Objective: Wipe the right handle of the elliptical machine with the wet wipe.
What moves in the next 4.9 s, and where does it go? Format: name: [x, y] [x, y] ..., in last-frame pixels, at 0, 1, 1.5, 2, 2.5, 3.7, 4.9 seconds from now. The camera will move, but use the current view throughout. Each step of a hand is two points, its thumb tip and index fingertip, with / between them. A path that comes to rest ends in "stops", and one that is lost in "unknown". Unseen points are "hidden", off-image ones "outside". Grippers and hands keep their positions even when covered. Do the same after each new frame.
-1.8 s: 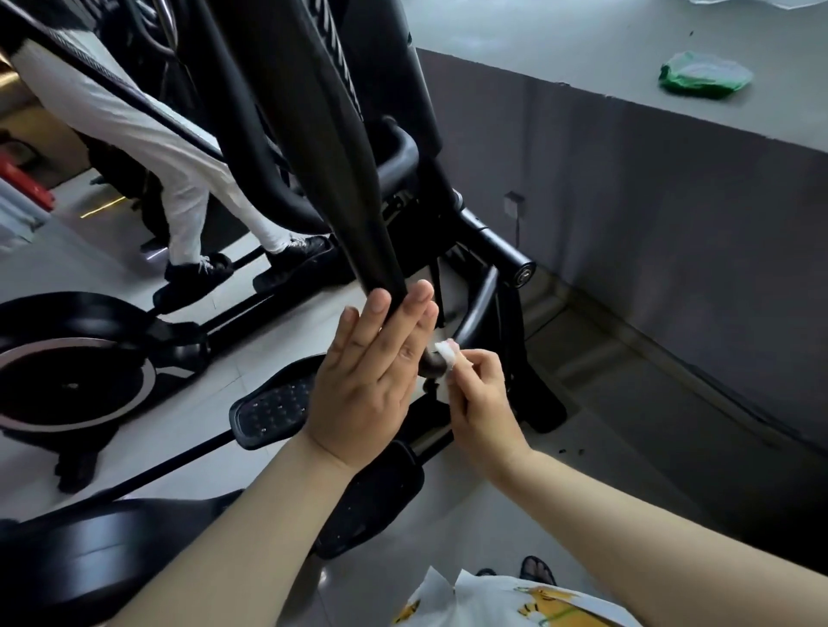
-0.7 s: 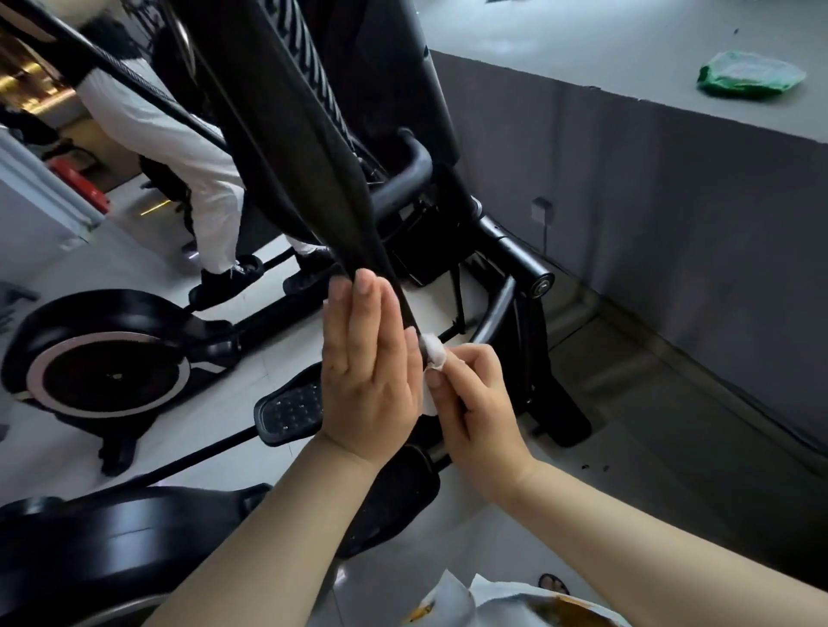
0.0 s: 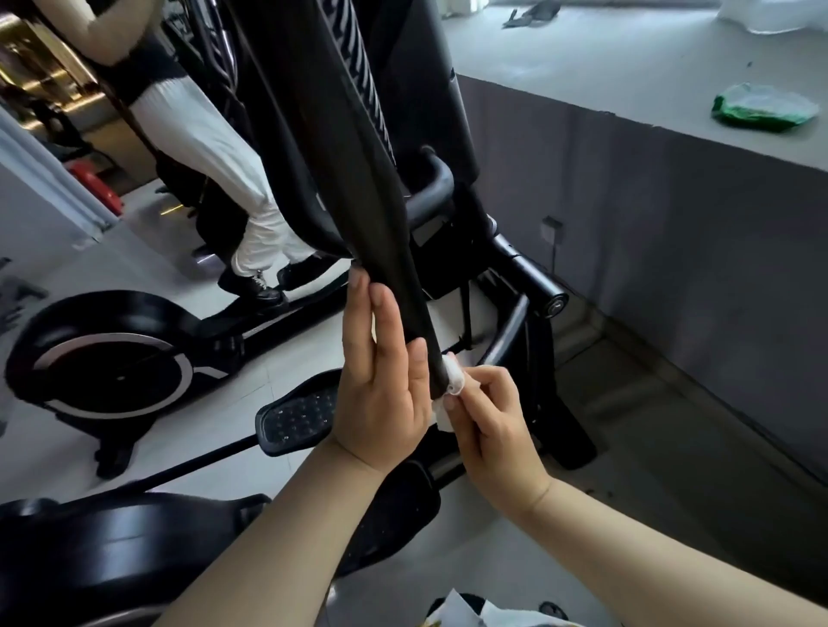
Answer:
white wet wipe: [452, 378] [424, 256] [308, 42] outside outside hidden hidden
left hand: [413, 334]/[371, 277] [339, 229]/[307, 133] [248, 42]/outside outside unknown
right hand: [455, 390]/[445, 372] [417, 283]/[434, 229] [347, 81]/outside [333, 26]/outside outside unknown

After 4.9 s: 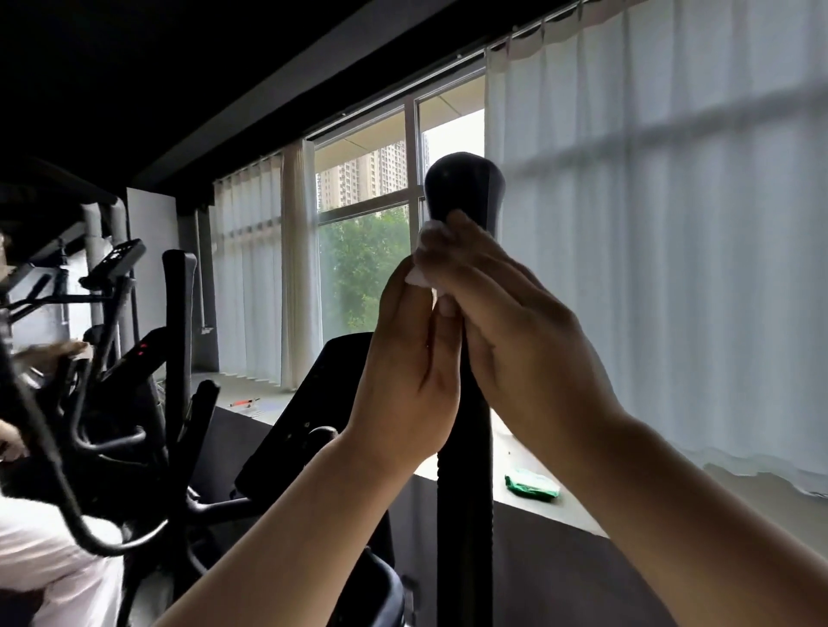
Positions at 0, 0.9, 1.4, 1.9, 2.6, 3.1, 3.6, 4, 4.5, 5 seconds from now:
white wet wipe: [422, 265] [447, 311] [441, 400] [465, 455] [455, 543] [439, 582] [458, 610] outside outside outside
left hand: [441, 294]/[443, 255] [448, 366]/[449, 308] [449, 421]/[452, 364] [449, 495]/[451, 438] [448, 570]/[451, 508] [447, 621]/[450, 564] [432, 611]/[427, 549] outside/[442, 592] outside/[424, 600] outside/[423, 601]
right hand: [459, 291]/[433, 256] [468, 341]/[454, 294] [460, 430]/[441, 387] [473, 471]/[461, 436] [476, 559]/[454, 512] [459, 590]/[455, 560] outside/[449, 590] [488, 607]/[457, 576] outside/[485, 565] outside/[502, 586]

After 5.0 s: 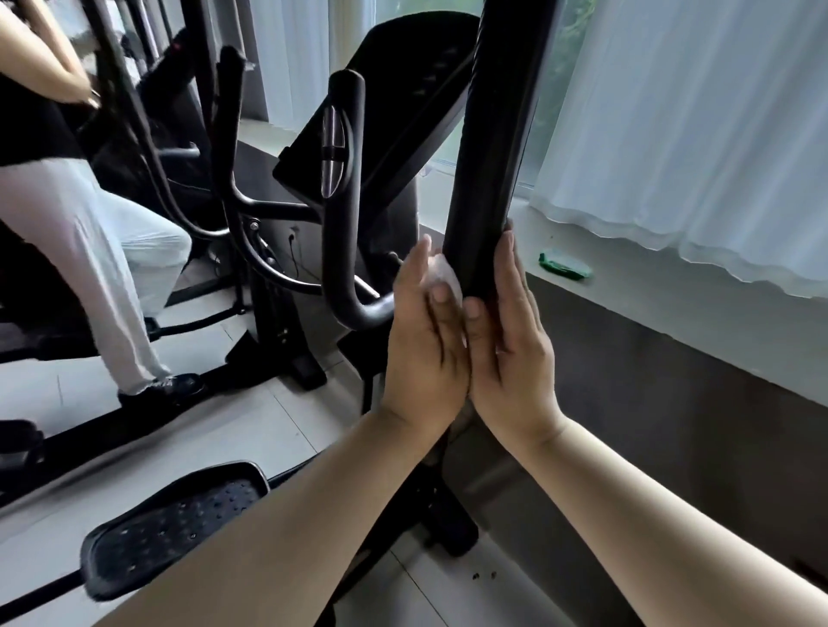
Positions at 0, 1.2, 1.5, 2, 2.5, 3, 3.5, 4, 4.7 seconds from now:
white wet wipe: [441, 277] [434, 357] [432, 368] [429, 396] [425, 423] [424, 419] [438, 400] [443, 392] [450, 400]
left hand: [454, 283]/[432, 253] [431, 350]/[433, 326] [434, 366]/[435, 356] [425, 392]/[433, 391] [415, 421]/[428, 422] [416, 414]/[430, 410] [433, 400]/[426, 375] [421, 366]/[433, 339] [420, 387]/[435, 356]
right hand: [478, 300]/[512, 241] [471, 336]/[506, 279] [471, 341]/[501, 284] [465, 363]/[492, 311] [457, 391]/[480, 338] [454, 405]/[477, 352] [439, 455]/[448, 420] [459, 418]/[454, 396] [439, 421]/[454, 395]

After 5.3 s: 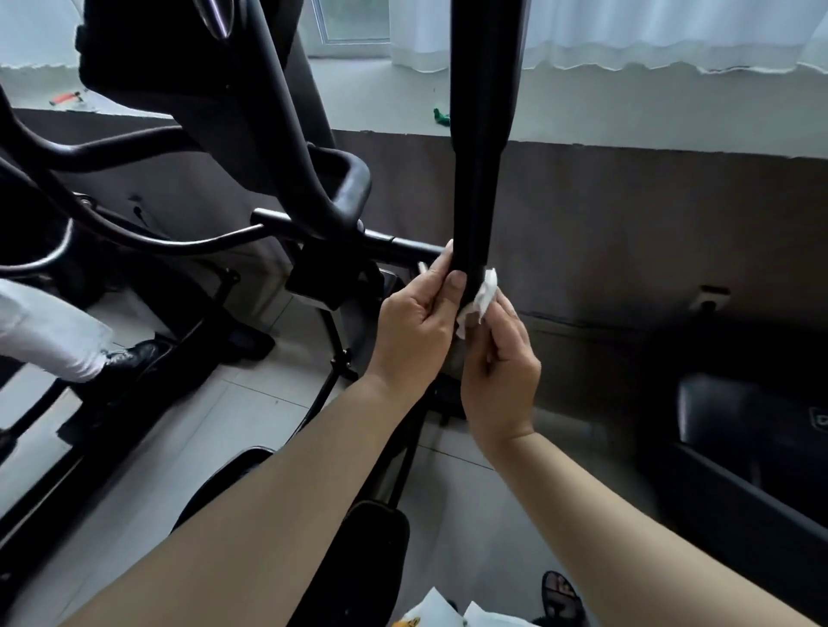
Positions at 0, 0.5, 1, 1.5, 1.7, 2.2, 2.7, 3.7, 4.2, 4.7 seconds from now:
white wet wipe: [480, 299] [463, 263] [438, 263] [485, 239] [479, 275] [471, 327] [460, 335] [455, 316] [452, 336] [447, 327]
left hand: [453, 278]/[452, 247] [449, 297]/[463, 282] [432, 329]/[405, 284] [467, 234]/[449, 198] [476, 279]/[451, 240] [453, 320]/[451, 294] [453, 340]/[445, 310] [456, 323]/[445, 296] [456, 334]/[437, 326] [460, 339]/[435, 310]
right hand: [478, 323]/[475, 299] [462, 300]/[485, 251] [442, 314]/[450, 259] [515, 258]/[494, 225] [508, 197]/[487, 161] [482, 211]/[446, 193] [466, 247]/[435, 228] [456, 280]/[444, 262] [454, 290]/[441, 272] [445, 292]/[435, 272]

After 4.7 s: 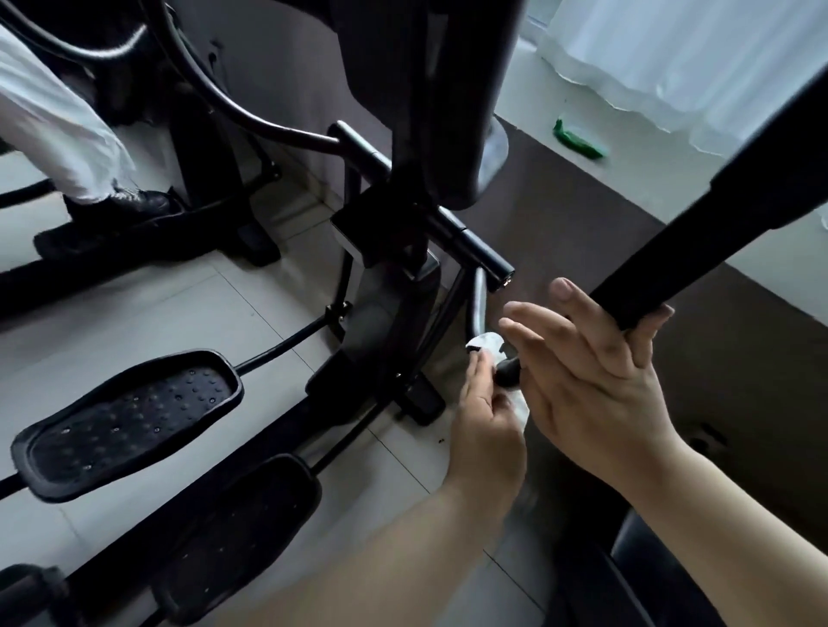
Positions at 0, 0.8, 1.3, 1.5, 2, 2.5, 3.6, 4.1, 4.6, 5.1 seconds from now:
white wet wipe: [495, 363] [485, 365] [490, 367] [492, 368] [497, 370] [527, 347] [522, 366] [490, 373] [475, 360] [473, 376]
right hand: [535, 336]/[530, 304] [529, 340]/[511, 319] unknown

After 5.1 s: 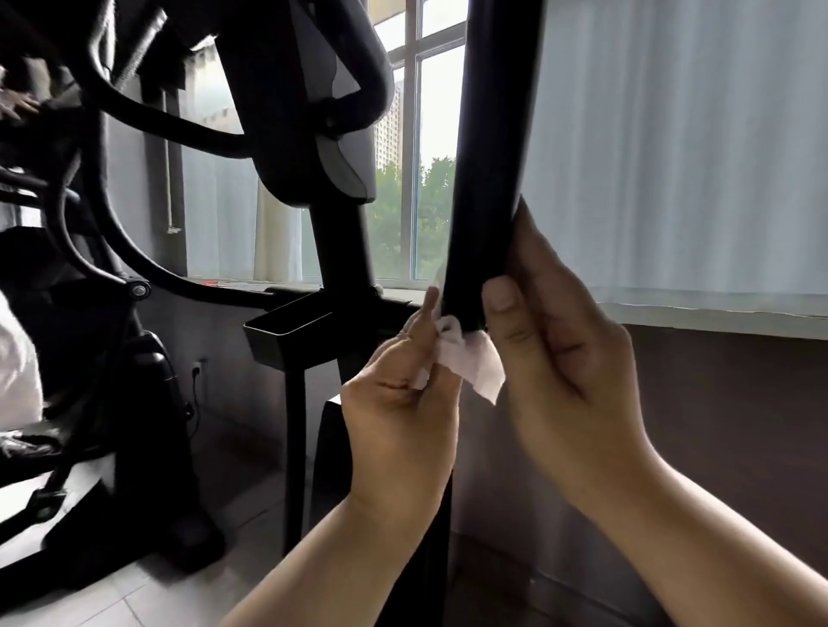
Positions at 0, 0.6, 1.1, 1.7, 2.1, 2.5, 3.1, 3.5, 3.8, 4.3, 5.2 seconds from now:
white wet wipe: [468, 357] [463, 339] [453, 361] [426, 340] [461, 361] [458, 365] [423, 335] [454, 345] [456, 344] [458, 343] [448, 352]
left hand: [465, 341]/[469, 321] [460, 326]/[445, 276] [449, 350]/[463, 342] [413, 348]/[435, 308] [445, 353]/[446, 307] [467, 379]/[481, 326] [419, 327]/[444, 325] [442, 350]/[435, 290] [451, 343]/[434, 285] [448, 350]/[435, 280] [444, 363]/[441, 301]
right hand: [499, 287]/[515, 205] [491, 319]/[471, 275] [493, 328]/[453, 295] [491, 332]/[451, 310] [488, 336]/[451, 306] [483, 331]/[459, 302] [471, 392]/[450, 314] [490, 318]/[458, 280] [484, 316]/[458, 280] [494, 163]/[449, 163] [496, 97]/[455, 131]

